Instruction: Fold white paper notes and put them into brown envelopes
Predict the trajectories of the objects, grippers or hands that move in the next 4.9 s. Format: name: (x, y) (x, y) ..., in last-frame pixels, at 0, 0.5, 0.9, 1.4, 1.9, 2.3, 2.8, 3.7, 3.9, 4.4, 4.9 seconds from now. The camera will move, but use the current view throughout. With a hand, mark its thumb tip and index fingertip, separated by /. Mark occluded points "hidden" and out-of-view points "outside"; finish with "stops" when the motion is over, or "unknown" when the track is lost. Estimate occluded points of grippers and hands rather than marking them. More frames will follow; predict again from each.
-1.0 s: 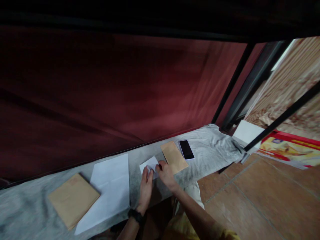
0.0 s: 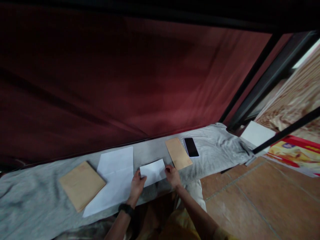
left hand: (146, 175)/(145, 170) (145, 174)/(142, 166) (158, 176)/(153, 167) (151, 178)/(146, 169) (155, 179)/(153, 168) (153, 180)/(154, 169) (150, 184)/(146, 173) (158, 199)/(154, 184) stops

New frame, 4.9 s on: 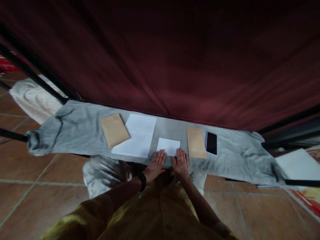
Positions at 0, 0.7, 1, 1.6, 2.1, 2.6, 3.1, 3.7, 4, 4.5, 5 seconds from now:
folded white paper note: (169, 147) (169, 147) (168, 147) (169, 146) (169, 146) (168, 146) (168, 146) (172, 140) (176, 142) (169, 146) (172, 147)
left hand: (164, 168)/(167, 155) (168, 161)/(171, 150) (178, 154)/(178, 145) (170, 152)/(170, 142) (164, 151)/(164, 142) (164, 151)/(164, 142) (164, 151)/(164, 142) (173, 145)/(172, 138) (171, 142)/(172, 140) (165, 142)/(164, 141) unknown
right hand: (175, 158)/(178, 150) (171, 162)/(173, 152) (171, 163)/(172, 154) (170, 162)/(172, 152) (171, 160)/(173, 151) (173, 151)/(176, 143) (179, 149)/(180, 144) (180, 146)/(177, 144) (170, 151)/(169, 144) (175, 152)/(173, 145) (174, 150)/(174, 143)

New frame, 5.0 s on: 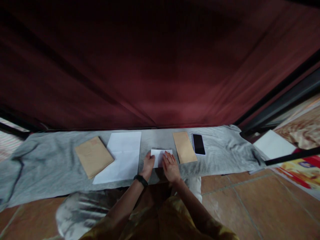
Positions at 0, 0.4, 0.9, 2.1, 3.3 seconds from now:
right hand: (164, 162)/(162, 155) (162, 164)/(162, 156) (161, 165)/(161, 156) (155, 172)/(153, 163) (170, 177)/(169, 165)

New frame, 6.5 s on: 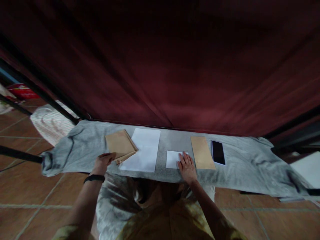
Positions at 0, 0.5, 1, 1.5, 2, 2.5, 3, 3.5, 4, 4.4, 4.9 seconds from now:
brown envelope: (119, 145) (133, 148) (137, 154) stops
left hand: (115, 154)/(114, 155) (142, 159)/(136, 162) (146, 163)/(144, 166) (173, 171)/(174, 162) (174, 163)/(174, 153) (178, 173)/(177, 162) (177, 175)/(177, 164) (177, 181)/(176, 165) (174, 182)/(172, 166) (175, 170)/(175, 159) (171, 164)/(174, 155)
right hand: (179, 163)/(180, 155) (180, 163)/(180, 155) (180, 163)/(180, 155) (179, 163)/(180, 155) (180, 163)/(180, 155) (180, 163)/(180, 155) (173, 166)/(171, 158) (175, 168)/(176, 158) (181, 173)/(184, 162) (182, 174)/(185, 163) (174, 163)/(175, 155)

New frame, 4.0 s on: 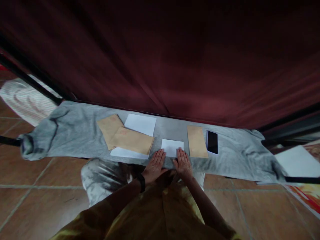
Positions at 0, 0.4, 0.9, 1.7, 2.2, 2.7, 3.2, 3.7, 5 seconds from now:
left hand: (167, 169)/(166, 154) (169, 158)/(169, 147) (165, 152)/(168, 143) (167, 157)/(166, 146) (165, 168)/(164, 155) (170, 171)/(170, 157) (170, 171)/(169, 159) (170, 172)/(169, 158) (168, 173)/(167, 157)
right hand: (174, 161)/(178, 150) (176, 161)/(179, 151) (168, 151)/(170, 143) (173, 150)/(177, 142) (171, 152)/(178, 142) (174, 152)/(177, 143) (164, 154)/(162, 148) (168, 151)/(166, 144) (171, 165)/(171, 155)

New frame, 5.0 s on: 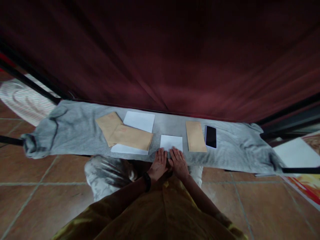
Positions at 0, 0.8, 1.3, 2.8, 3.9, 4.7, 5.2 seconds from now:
left hand: (167, 167)/(166, 152) (170, 166)/(166, 151) (172, 149)/(169, 139) (166, 159)/(165, 147) (162, 162)/(161, 151) (162, 164)/(166, 153) (160, 163)/(166, 153)
right hand: (170, 160)/(170, 150) (174, 162)/(178, 152) (174, 161)/(178, 152) (168, 147)/(175, 138) (161, 151)/(158, 145) unknown

